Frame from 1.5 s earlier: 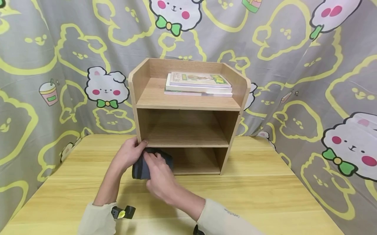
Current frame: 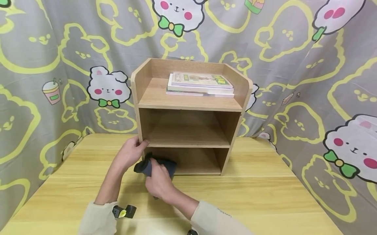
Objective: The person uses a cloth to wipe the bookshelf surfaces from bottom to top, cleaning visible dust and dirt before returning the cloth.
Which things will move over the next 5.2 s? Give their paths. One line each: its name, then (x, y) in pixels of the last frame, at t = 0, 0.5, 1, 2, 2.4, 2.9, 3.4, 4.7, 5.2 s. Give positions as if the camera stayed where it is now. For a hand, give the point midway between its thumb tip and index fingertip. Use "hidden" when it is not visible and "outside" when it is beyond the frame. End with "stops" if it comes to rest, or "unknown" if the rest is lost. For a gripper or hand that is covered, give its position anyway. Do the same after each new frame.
dark blue cloth: (156, 168) (152, 161) (168, 168) (183, 175) stops
right hand: (150, 168) (147, 164) (158, 168) (168, 184) (173, 174) (195, 148) (225, 136) (225, 144) (225, 147)

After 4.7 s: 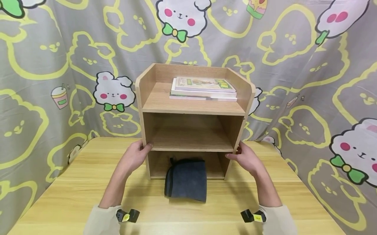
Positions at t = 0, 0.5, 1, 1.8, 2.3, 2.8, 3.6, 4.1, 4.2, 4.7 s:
dark blue cloth: (186, 180) (186, 180) (186, 180) (188, 179) (188, 178) (188, 176) (173, 138) (169, 146) (169, 145) (181, 145)
left hand: (151, 143) (151, 143) (150, 155) (193, 172) (193, 183) (188, 177) (160, 142) (172, 147) (177, 148) (195, 146)

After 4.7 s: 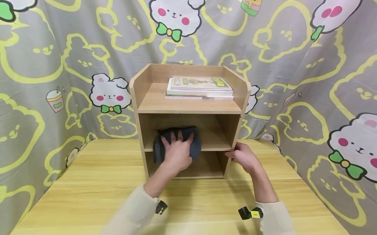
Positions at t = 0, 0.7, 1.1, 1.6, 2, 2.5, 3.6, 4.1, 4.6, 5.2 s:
dark blue cloth: (177, 145) (205, 146) (207, 147) (206, 146) (185, 149) (166, 147) (210, 146) (202, 148) (167, 146) (170, 145)
left hand: (192, 146) (222, 149) (222, 151) (220, 150) (193, 152) (177, 148) (227, 149) (211, 150) (175, 147) (185, 146)

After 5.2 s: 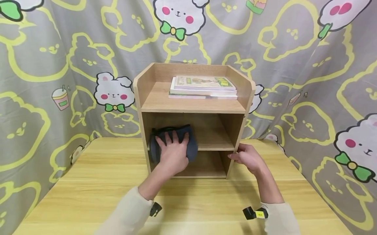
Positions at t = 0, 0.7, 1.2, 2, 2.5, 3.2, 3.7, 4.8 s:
dark blue cloth: (173, 144) (212, 145) (211, 148) (168, 144) (182, 145) (213, 149) (222, 143) (207, 147)
left hand: (188, 145) (229, 148) (225, 153) (178, 146) (196, 148) (228, 152) (234, 142) (222, 148)

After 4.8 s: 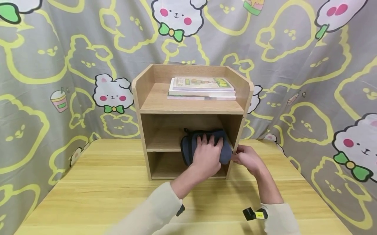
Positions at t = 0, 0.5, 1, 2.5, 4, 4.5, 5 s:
dark blue cloth: (206, 148) (214, 147) (223, 141) (213, 148) (229, 137) (187, 139) (186, 144)
left hand: (221, 149) (229, 150) (235, 137) (228, 151) (235, 135) (203, 139) (201, 149)

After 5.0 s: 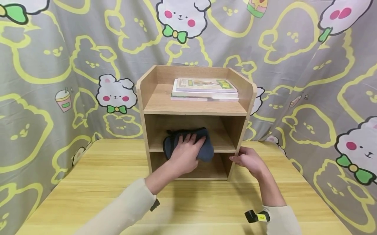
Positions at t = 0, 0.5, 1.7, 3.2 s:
left hand: (204, 150) (201, 142) (154, 145) (153, 152)
right hand: (231, 156) (231, 155) (231, 156) (217, 138)

